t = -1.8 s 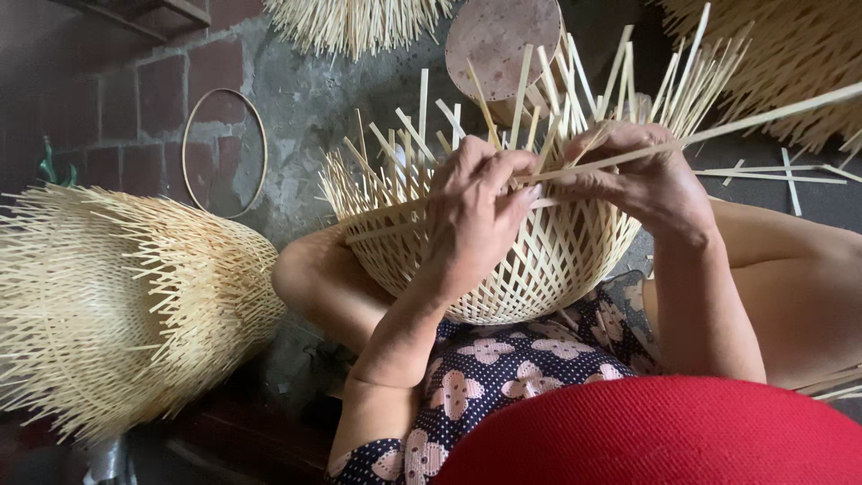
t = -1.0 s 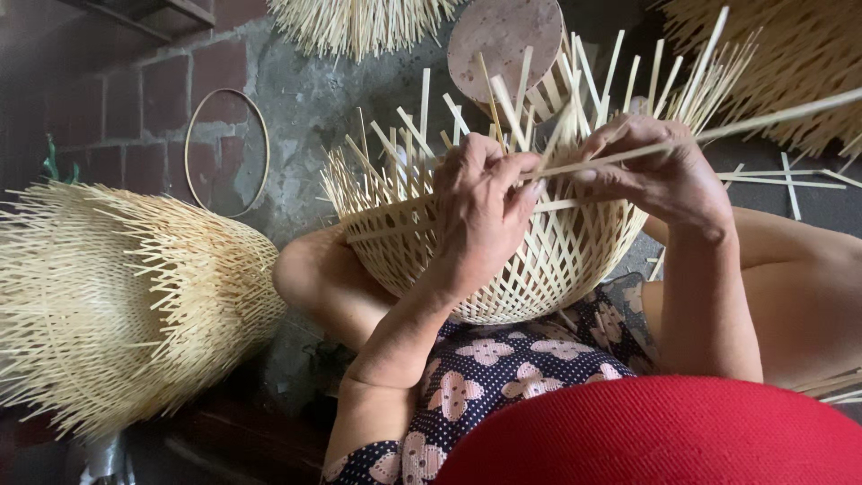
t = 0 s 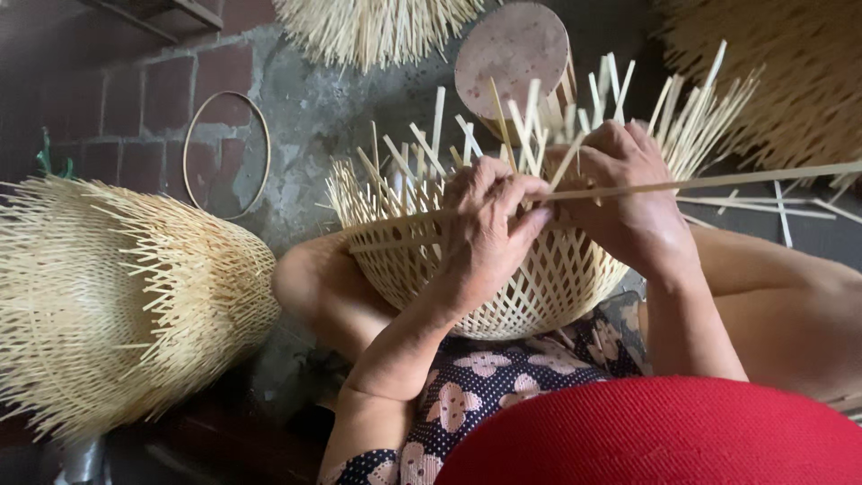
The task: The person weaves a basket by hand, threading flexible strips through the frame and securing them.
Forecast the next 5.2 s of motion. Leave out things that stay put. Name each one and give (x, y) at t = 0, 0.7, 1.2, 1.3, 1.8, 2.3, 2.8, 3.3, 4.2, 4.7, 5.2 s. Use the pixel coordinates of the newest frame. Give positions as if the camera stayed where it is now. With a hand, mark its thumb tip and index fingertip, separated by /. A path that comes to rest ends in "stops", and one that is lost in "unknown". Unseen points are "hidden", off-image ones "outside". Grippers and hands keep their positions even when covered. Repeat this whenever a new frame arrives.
long thin bamboo strip: (687, 185) (681, 203) (689, 183) (690, 174) (637, 192) (691, 148) (650, 153) (658, 155) (666, 153) (654, 158) (658, 153)
left hand: (551, 212)/(540, 191) (545, 216)/(530, 194) (548, 213)/(528, 202) (547, 205)/(528, 198) (543, 194)/(532, 191) (533, 194)/(532, 183) (535, 180)/(523, 183) (526, 196)/(508, 167) (546, 254)/(527, 217) (559, 177)/(523, 163) (550, 169)/(525, 161)
right hand: (546, 205)/(555, 158) (546, 209)/(549, 179) (564, 192)/(565, 186) (572, 187)/(577, 187) (586, 189)/(588, 187) (582, 174)/(594, 168) (569, 183)/(575, 181) (573, 191)/(572, 184) (584, 190)/(586, 181) (573, 190)/(578, 179) (570, 187)/(581, 182)

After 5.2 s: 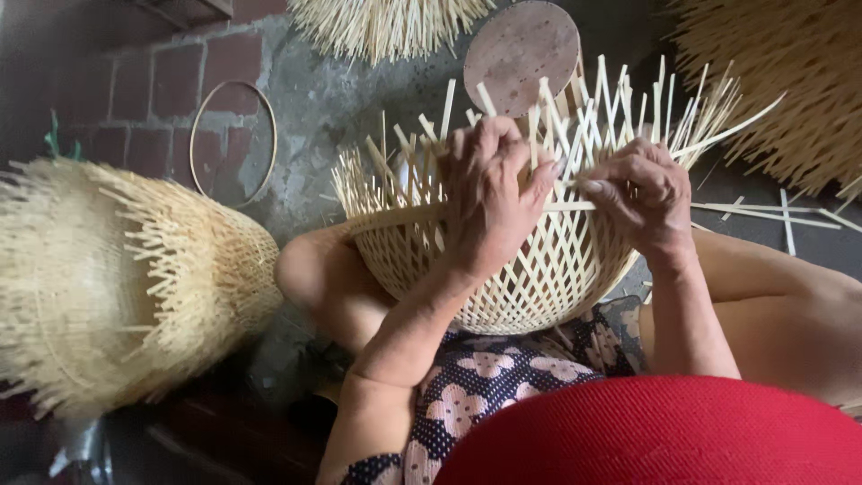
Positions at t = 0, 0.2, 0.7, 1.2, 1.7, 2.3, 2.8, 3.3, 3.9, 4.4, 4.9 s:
open-weave bamboo basket: (525, 242) (519, 238) (506, 241) (511, 235) (521, 232) (505, 229) (512, 244) (513, 245) (504, 245) (520, 243) (520, 245)
long thin bamboo strip: (667, 158) (667, 161) (624, 173) (703, 153) (752, 146) (696, 159) (643, 170) (613, 181) (608, 180) (619, 189) (619, 189)
left hand: (561, 168)/(536, 159) (498, 155)/(481, 144) (514, 175)/(498, 165) (526, 172)/(518, 153) (543, 165)/(532, 150) (567, 165)/(548, 151) (502, 226)/(469, 182) (507, 216)/(488, 187) (500, 221)/(463, 176) (502, 227)/(433, 169) (359, 223)/(346, 200)
right hand: (579, 187)/(589, 183) (578, 187)/(588, 188) (572, 187)/(579, 185) (588, 181)/(589, 174) (594, 173)/(596, 169) (588, 181)/(589, 177) (594, 190)/(598, 191) (597, 196)/(602, 193) (589, 187)/(601, 191) (730, 189)/(721, 173) (684, 177)/(658, 153)

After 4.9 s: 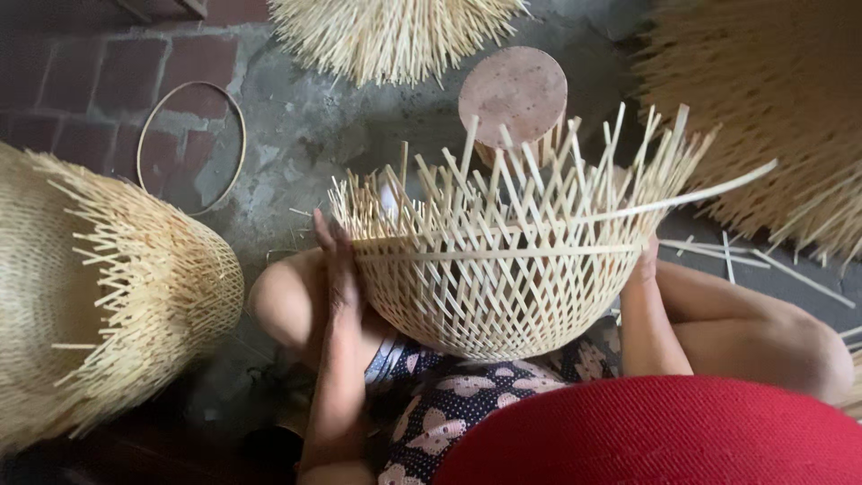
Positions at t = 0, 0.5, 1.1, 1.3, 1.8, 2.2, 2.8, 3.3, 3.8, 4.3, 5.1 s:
open-weave bamboo basket: (498, 256) (511, 272) (510, 237) (505, 235) (494, 256) (497, 253) (499, 257) stops
long thin bamboo strip: (640, 209) (640, 209) (640, 209) (640, 209) (579, 190) (578, 237) (555, 213) (559, 219) (600, 194) (540, 218) (608, 205)
left hand: (340, 224)/(323, 201) (358, 238)/(368, 222) (379, 212)/(384, 202) (354, 210)/(343, 193) (478, 231)/(458, 195) (483, 217)/(471, 202) (486, 222)/(478, 192) (496, 223)/(486, 213) (504, 224)/(489, 190) (506, 230)/(489, 195) (508, 227)/(494, 202)
right hand: (645, 203)/(622, 180) (655, 194)/(634, 181) (661, 185)/(643, 172) (662, 178)/(641, 168) (692, 175)/(693, 171) (527, 207)/(519, 189) (531, 196)/(525, 182) (530, 209)/(524, 185) (527, 237)/(529, 215) (542, 225)/(540, 230) (550, 230)/(549, 222)

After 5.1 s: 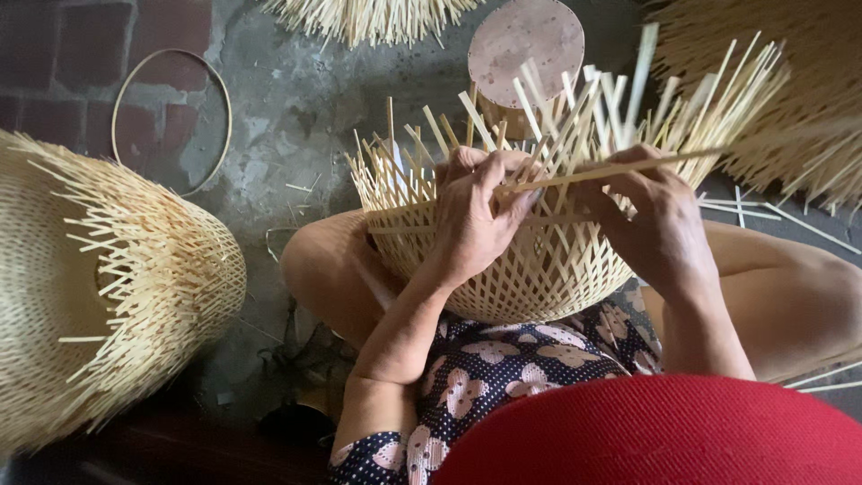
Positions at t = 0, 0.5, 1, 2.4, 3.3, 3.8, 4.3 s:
open-weave bamboo basket: (532, 229) (535, 227) (529, 227) (509, 225) (506, 229) (511, 224) (522, 225)
long thin bamboo strip: (680, 158) (685, 159) (682, 158) (646, 171) (656, 153) (661, 154) (676, 156)
left hand: (539, 191)/(527, 165) (543, 196)/(533, 168) (540, 192)/(532, 160) (499, 192)/(462, 120) (506, 186)/(511, 164) (488, 185)/(481, 137) (505, 199)/(492, 169)
right hand: (587, 192)/(585, 185) (600, 181)/(597, 171) (565, 181)/(565, 155) (524, 168)/(533, 159) (548, 201)/(562, 198) (604, 168)/(622, 169) (609, 176)/(628, 180)

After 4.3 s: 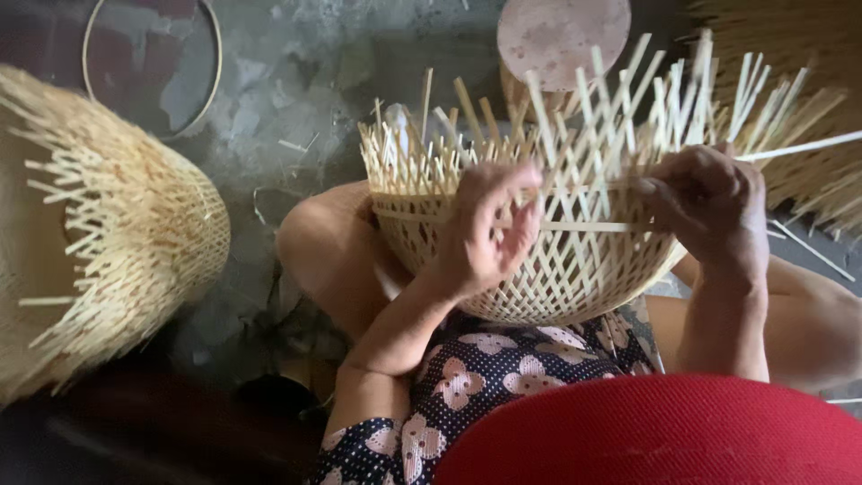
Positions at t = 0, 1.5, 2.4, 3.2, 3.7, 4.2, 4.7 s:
open-weave bamboo basket: (545, 226) (569, 238) (565, 235) (563, 240) (569, 238) (564, 235) (555, 229)
long thin bamboo strip: (700, 166) (662, 171) (676, 211) (768, 188) (776, 198) (765, 200) (765, 188)
left hand: (535, 199)/(533, 167) (560, 205)/(583, 180) (559, 210)/(588, 187) (586, 232)/(588, 190) (587, 225)/(581, 174) (586, 229)/(575, 192) (584, 228)/(580, 192)
right hand: (640, 182)/(657, 189) (615, 183)/(623, 171) (645, 208)/(658, 207) (650, 189)/(680, 199) (629, 185)/(644, 179) (606, 181)/(608, 167) (594, 163)/(605, 145)

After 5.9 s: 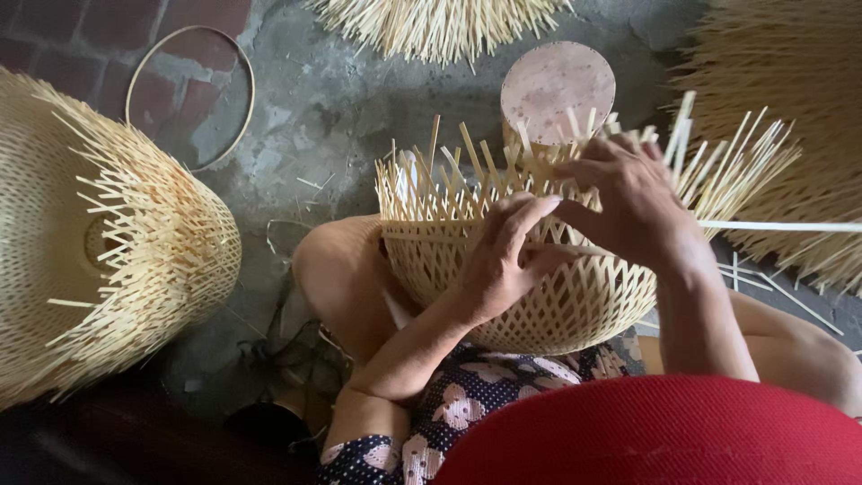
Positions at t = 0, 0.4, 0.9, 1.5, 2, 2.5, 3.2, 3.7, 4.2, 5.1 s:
open-weave bamboo basket: (541, 256) (543, 253) (526, 251) (536, 255) (557, 264) (564, 269) (563, 269) (566, 271) (573, 273) (554, 265)
long thin bamboo strip: (714, 225) (711, 225) (671, 221) (700, 232) (701, 228) (661, 246) (733, 233) stops
left hand: (570, 258)/(550, 200) (570, 253)/(541, 199) (489, 211)/(485, 183) (525, 234)/(520, 205) (580, 251)/(593, 225) (569, 229)/(570, 209) (583, 233)/(597, 205) (589, 235)/(602, 210) (586, 229)/(605, 186) (579, 208)/(600, 163)
right hand: (552, 203)/(557, 181) (553, 204)/(565, 176) (533, 224)/(537, 211) (657, 233)/(681, 240) (638, 226)/(660, 229) (642, 238)/(657, 217) (622, 228)/(612, 223) (680, 210)/(646, 212) (656, 224)/(654, 223) (629, 217)/(643, 228)

